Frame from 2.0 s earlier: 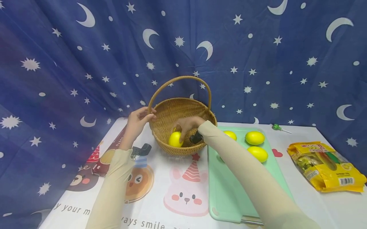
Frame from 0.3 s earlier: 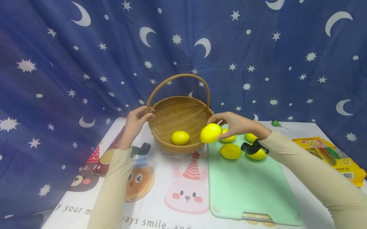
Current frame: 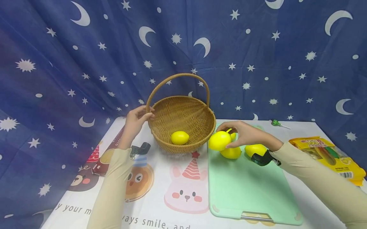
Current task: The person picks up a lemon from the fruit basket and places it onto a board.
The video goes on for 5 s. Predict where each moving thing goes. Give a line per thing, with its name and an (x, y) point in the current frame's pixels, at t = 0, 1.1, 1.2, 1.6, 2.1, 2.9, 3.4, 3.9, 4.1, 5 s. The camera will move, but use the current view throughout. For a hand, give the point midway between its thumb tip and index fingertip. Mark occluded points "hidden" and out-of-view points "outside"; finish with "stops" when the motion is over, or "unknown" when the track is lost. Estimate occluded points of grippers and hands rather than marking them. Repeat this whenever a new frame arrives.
yellow lemon: (219, 141) (224, 169) (224, 169) (227, 171) (231, 172) stops
right hand: (220, 141) (223, 169) (223, 169) (227, 169) (231, 170) (231, 166) (226, 146) (212, 122) (200, 118) (176, 126)

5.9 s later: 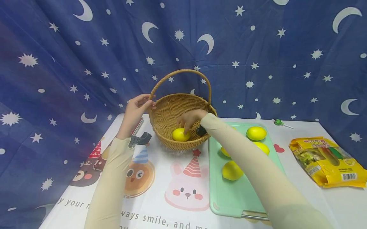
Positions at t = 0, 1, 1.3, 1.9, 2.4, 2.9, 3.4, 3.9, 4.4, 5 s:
yellow lemon: (181, 135) (178, 136) (177, 136) (174, 134) (174, 133) (173, 130) (180, 120) (200, 126) (226, 137) (252, 155)
right hand: (180, 132) (178, 134) (176, 134) (173, 133) (172, 132) (173, 128) (180, 118) (201, 124) (228, 135) (252, 153)

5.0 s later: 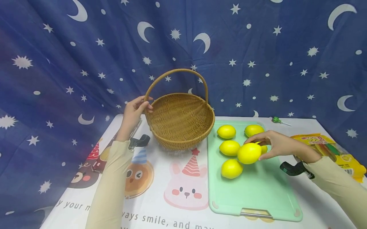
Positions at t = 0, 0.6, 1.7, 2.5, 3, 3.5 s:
yellow lemon: (249, 153) (258, 165) (255, 167) (251, 157) stops
right hand: (250, 151) (258, 163) (257, 163) (255, 149) (257, 130) (256, 124)

